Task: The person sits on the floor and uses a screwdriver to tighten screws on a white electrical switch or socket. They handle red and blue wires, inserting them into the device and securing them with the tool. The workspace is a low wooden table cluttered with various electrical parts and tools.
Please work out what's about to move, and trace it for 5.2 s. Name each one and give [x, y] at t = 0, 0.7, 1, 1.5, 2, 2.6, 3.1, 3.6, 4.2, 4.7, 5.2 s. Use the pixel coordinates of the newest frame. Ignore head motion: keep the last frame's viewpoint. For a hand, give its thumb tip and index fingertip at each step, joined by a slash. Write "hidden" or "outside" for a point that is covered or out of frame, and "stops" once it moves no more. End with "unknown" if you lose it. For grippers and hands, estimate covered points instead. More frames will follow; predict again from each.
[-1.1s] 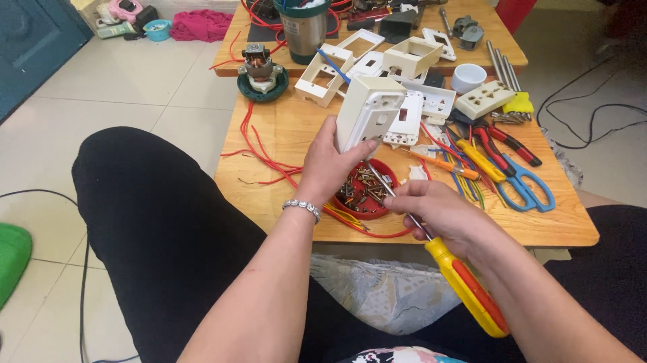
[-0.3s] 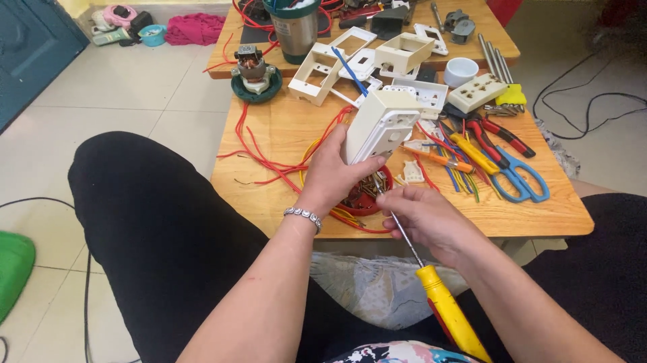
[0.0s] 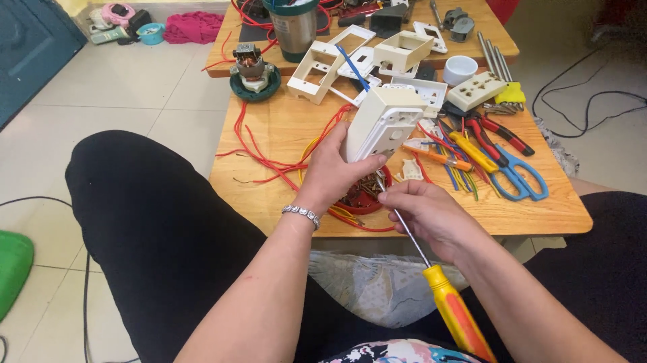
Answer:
right hand: [381, 197]/[383, 197] [381, 190]/[379, 195] [382, 183]/[374, 194] [380, 180]/[377, 191] [384, 177]/[376, 190] [378, 186]/[379, 189] [379, 172]/[373, 186] [380, 176]/[371, 186] [374, 182]/[378, 185] [379, 175]/[370, 184] [376, 178]/[371, 186]

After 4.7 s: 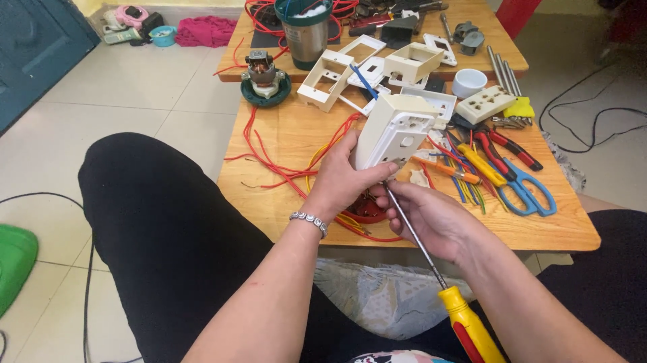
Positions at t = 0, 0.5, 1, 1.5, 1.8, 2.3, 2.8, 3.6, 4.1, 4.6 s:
yellow and red handled screwdriver: [447, 289] [449, 290] [453, 291] [453, 291] [452, 290] [450, 290] [457, 289] stops
right hand: [386, 183]/[378, 191] [383, 186]/[378, 193] [385, 190]/[390, 194] [385, 188]/[384, 195] [382, 191]/[386, 195] [386, 185]/[382, 192] [387, 179]/[388, 189] [390, 183]/[391, 190] [389, 179]/[384, 187] [397, 176]/[391, 184]

